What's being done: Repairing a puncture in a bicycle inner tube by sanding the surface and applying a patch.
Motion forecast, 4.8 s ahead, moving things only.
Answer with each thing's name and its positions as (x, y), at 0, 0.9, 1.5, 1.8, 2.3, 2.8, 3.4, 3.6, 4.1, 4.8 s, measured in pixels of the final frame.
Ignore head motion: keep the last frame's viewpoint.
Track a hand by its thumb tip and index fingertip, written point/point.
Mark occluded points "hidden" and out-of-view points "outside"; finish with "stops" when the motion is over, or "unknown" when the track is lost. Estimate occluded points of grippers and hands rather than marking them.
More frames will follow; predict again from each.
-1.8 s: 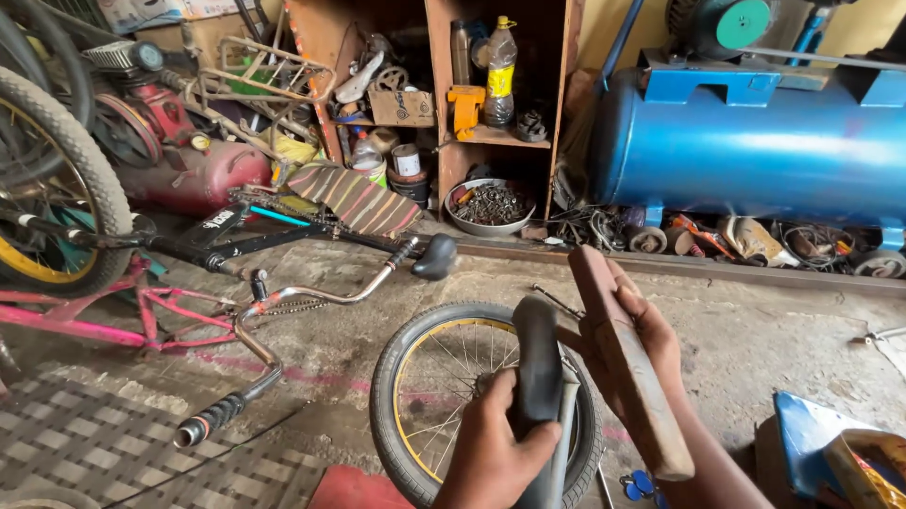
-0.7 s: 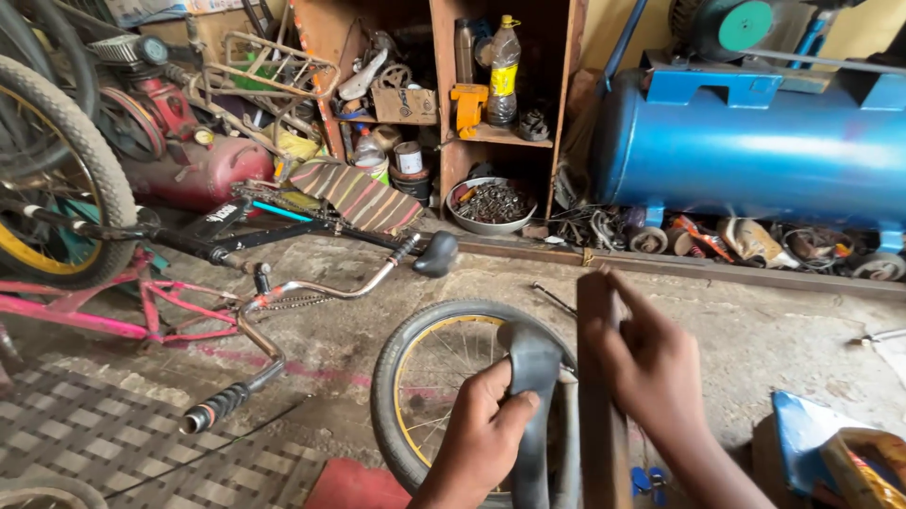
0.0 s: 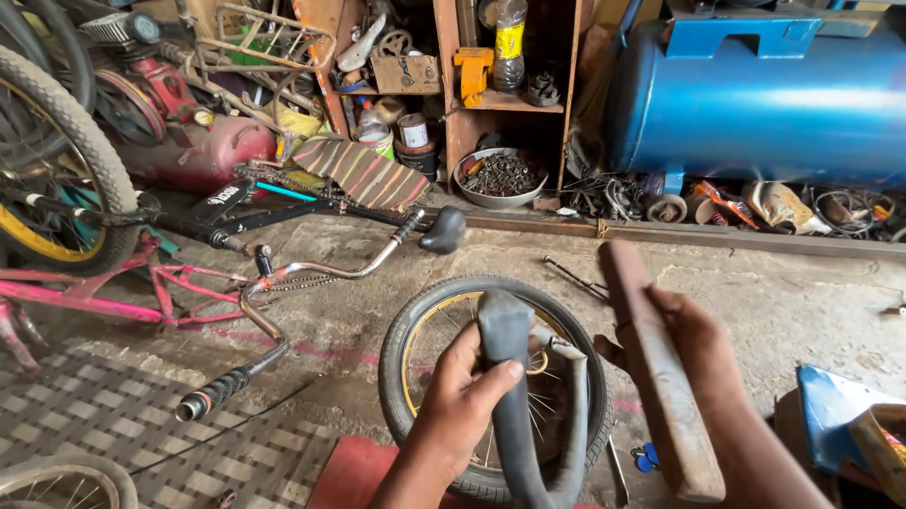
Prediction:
grey rubber inner tube: (510, 385) (534, 403) (601, 408) (548, 388) (502, 326) (488, 320) (416, 317) (395, 340) (415, 334) (609, 332)
wooden sanding block: (658, 368) (639, 361) outside outside outside stops
yellow plastic tool container: (883, 445) (883, 445) (883, 445) (883, 445) outside outside (669, 429) (654, 441) stops
yellow glue tube with red cap: outside outside outside outside outside outside outside outside (663, 429) (692, 425)
yellow-handled scissors: hidden outside outside outside outside outside outside outside (700, 438) (719, 386)
left hand: (516, 368)/(523, 322) (557, 421)/(521, 345) (626, 418)/(602, 365) (575, 440)/(543, 378) (507, 420)/(487, 371) (499, 416)/(476, 368) (372, 435)/(365, 400) (284, 425)/(286, 403) (313, 441)/(318, 416) (616, 367)/(598, 324)
right hand: (652, 295)/(624, 305) (638, 309)/(623, 313) outside outside outside outside/(891, 427) (710, 424)/(699, 416) (701, 417)/(693, 412) (665, 425)/(682, 414) (703, 393)/(716, 383)

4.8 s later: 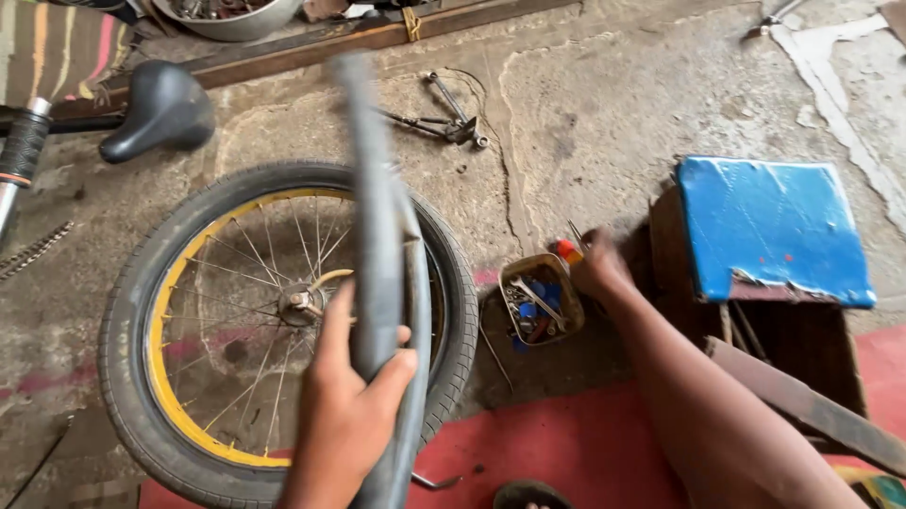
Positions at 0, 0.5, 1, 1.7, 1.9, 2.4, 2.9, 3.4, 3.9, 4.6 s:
grey rubber inner tube: (379, 290) (380, 269) (255, 298) outside hidden outside hidden outside outside outside
yellow-handled scissors: (583, 246) (603, 304) stops
small blue tube patch: hidden hidden (540, 281) outside hidden hidden outside outside hidden hidden
left hand: (403, 354)/(359, 280) (391, 347)/(349, 273) (273, 420)/(254, 356) outside unknown
right hand: (568, 254)/(582, 232) (558, 297)/(547, 270) (552, 287)/(548, 290) outside unknown

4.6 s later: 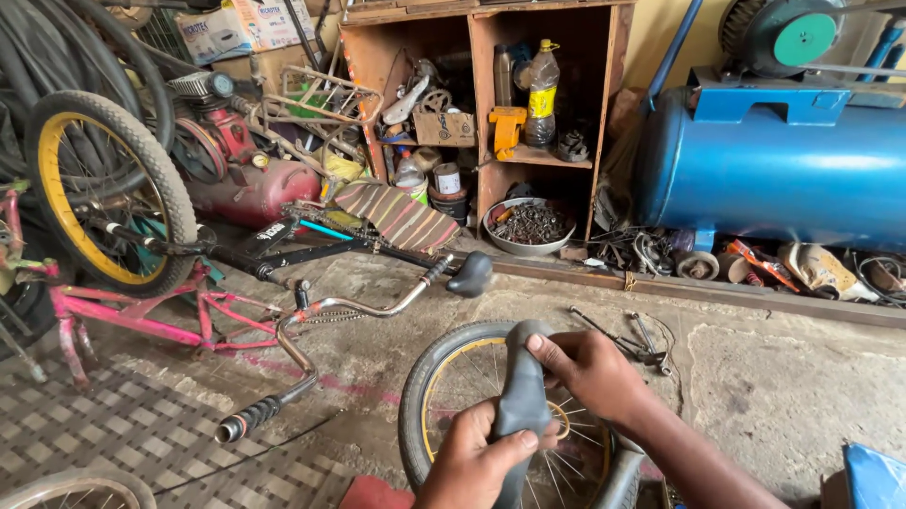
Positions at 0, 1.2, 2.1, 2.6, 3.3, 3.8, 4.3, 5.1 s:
grey rubber inner tube: (522, 399) (506, 411) (582, 455) (592, 449) (489, 452) (512, 460) (501, 451) (574, 443)
wooden sanding block: outside outside outside outside (609, 381) (622, 420) (645, 445) (650, 415)
left hand: (531, 440)/(543, 418) (523, 414)/(528, 375) (609, 397)/(590, 361) (613, 382)/(590, 362) (503, 398)/(494, 387) (518, 423)/(531, 421) (493, 399)/(507, 393) (586, 473)/(598, 448)
right hand: (531, 343)/(543, 369) (536, 370)/(524, 362) (830, 370)/(812, 376) outside (638, 316)/(614, 347) (613, 338)/(620, 323) (612, 369)/(618, 326) (650, 334)/(643, 302)

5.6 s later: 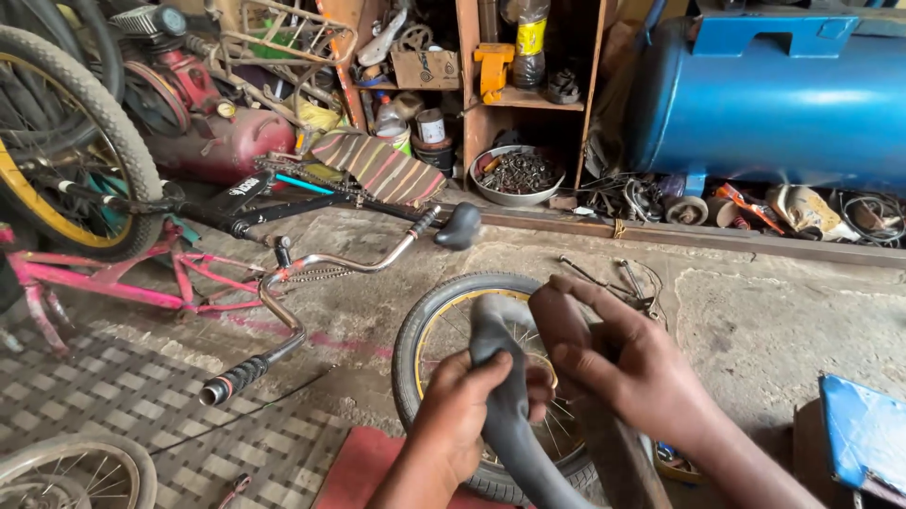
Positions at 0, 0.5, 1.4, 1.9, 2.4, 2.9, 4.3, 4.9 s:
grey rubber inner tube: (505, 396) (524, 354) (545, 366) (527, 388) (526, 380) (575, 386) (544, 388) (549, 385)
wooden sanding block: (595, 396) (574, 391) (607, 396) (617, 396) (661, 388) (692, 359) (632, 387) (669, 360)
left hand: (506, 354)/(523, 357) (545, 397)/(541, 398) (559, 396)/(555, 396) (540, 375)/(553, 364) (539, 384)/(564, 370) (571, 421)/(583, 389) (552, 403)/(569, 374) (551, 413)/(566, 362)
right hand: (563, 355)/(569, 282) (552, 336)/(561, 266) (582, 348)/(597, 288) (586, 366)/(581, 292) (616, 311)/(609, 261) (656, 275)/(646, 230) (611, 318)/(629, 255) (646, 282)/(637, 248)

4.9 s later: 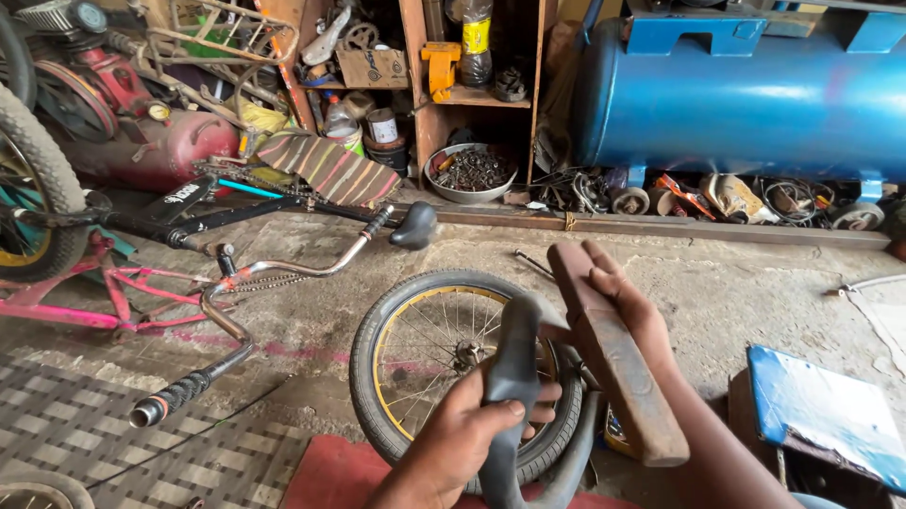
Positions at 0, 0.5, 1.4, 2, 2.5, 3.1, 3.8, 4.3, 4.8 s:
grey rubber inner tube: (512, 385) (497, 395) (505, 386) (500, 396) (524, 376) (529, 382) (511, 385) (532, 385) (532, 389)
wooden sanding block: (616, 353) (600, 381) (540, 402) (597, 405) (603, 353) (549, 307) (555, 411) (588, 378) (605, 362)
left hand: (515, 412)/(528, 361) (503, 386)/(519, 346) (514, 384)/(524, 375) (506, 395)/(526, 368) (529, 422)/(527, 364) (531, 408)/(556, 371) (522, 386)/(538, 361) (541, 403)/(558, 371) (538, 397)/(559, 367)
right hand: (600, 280)/(592, 247) (570, 300)/(565, 249) (542, 342)/(553, 272) (571, 355)/(565, 285) (594, 266)/(594, 209) (512, 231)/(492, 197) (545, 339)/(559, 267) (582, 285)/(603, 220) (594, 259)/(622, 192)

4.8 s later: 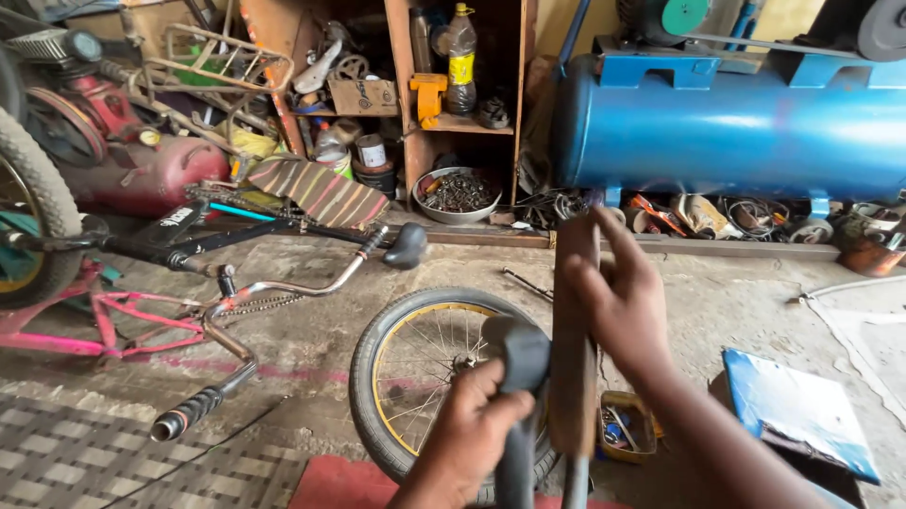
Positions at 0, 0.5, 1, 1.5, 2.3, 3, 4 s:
grey rubber inner tube: (521, 389) (446, 426) (438, 408) (433, 370) (441, 364) (443, 375) (460, 390)
wooden sanding block: (573, 335) (562, 386) (469, 423) (490, 420) stops
small blue tube patch: hidden hidden hidden hidden hidden (510, 329) (481, 321)
left hand: (526, 396)/(544, 369) (450, 361)/(452, 320) (447, 347)/(444, 314) (449, 344)/(442, 303) (456, 361)/(449, 305) (458, 364)/(431, 319) (474, 373)/(463, 335)
right hand: (573, 271)/(596, 213) (558, 336)/(571, 305) (477, 446)/(475, 422) (484, 384)/(479, 388) (503, 276)/(493, 269) (519, 329)/(516, 318) (496, 327)/(488, 315)

